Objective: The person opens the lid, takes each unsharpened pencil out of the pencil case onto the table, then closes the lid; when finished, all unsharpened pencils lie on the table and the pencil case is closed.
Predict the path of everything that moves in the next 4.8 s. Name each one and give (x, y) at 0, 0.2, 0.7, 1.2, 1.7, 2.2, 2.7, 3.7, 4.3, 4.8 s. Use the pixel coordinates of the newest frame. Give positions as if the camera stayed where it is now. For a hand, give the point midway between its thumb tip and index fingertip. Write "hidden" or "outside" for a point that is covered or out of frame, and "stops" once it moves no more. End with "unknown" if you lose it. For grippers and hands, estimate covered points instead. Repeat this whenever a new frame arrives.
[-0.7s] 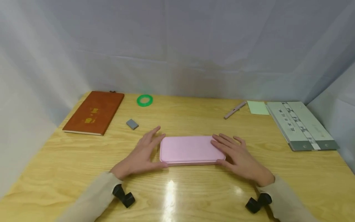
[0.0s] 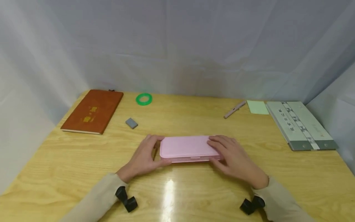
red striped pencil: hidden hidden hidden hidden hidden hidden hidden (194, 146) (228, 142) (249, 146)
right hand: (202, 149) (195, 146) (192, 146) (192, 145) (195, 143) (194, 128) (190, 115) (194, 148) (226, 144) (242, 146)

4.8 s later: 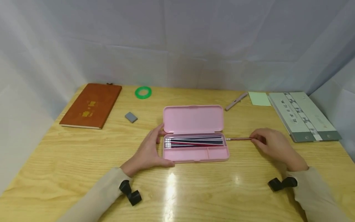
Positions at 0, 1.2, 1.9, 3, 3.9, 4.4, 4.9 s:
dark blue striped pencil: hidden (195, 140) (258, 145) (255, 142) stops
red striped pencil: hidden hidden (196, 143) (196, 143) (258, 148) (253, 144) (254, 143)
right hand: (243, 139) (194, 140) (251, 145) (193, 142) (253, 149) (246, 141) (237, 137)

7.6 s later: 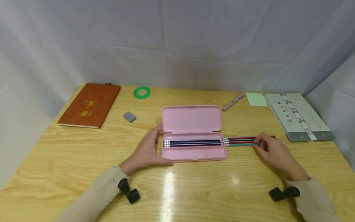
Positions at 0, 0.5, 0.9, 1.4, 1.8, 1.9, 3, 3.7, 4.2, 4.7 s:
dark blue pencil: hidden hidden (191, 141) (211, 134) (251, 148) (254, 151) (253, 145) stops
gray-blue striped pencil: hidden hidden hidden hidden hidden (193, 142) (193, 142) (226, 141) (258, 151) (254, 149)
right hand: (247, 144) (216, 137) (202, 141) (221, 138) (259, 149) (262, 150) (202, 139) (235, 142) (265, 152) (248, 148)

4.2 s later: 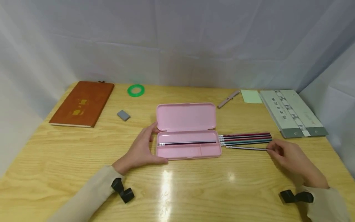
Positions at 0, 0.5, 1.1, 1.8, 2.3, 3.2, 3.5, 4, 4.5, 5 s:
dark blue pencil: (187, 143) (187, 143) (187, 143) (187, 143) (193, 136) (248, 150) (248, 146) stops
right hand: (259, 149) (243, 145) (236, 143) (196, 139) (200, 133) (253, 151) (244, 147) (206, 139) (190, 143) (195, 141)

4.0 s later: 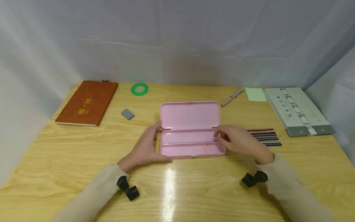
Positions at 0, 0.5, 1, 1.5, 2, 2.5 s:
red striped pencil: (191, 143) (191, 143) (195, 140) (256, 149) stops
right hand: (210, 138) (194, 142) (199, 140) (257, 149) (252, 148) (227, 133)

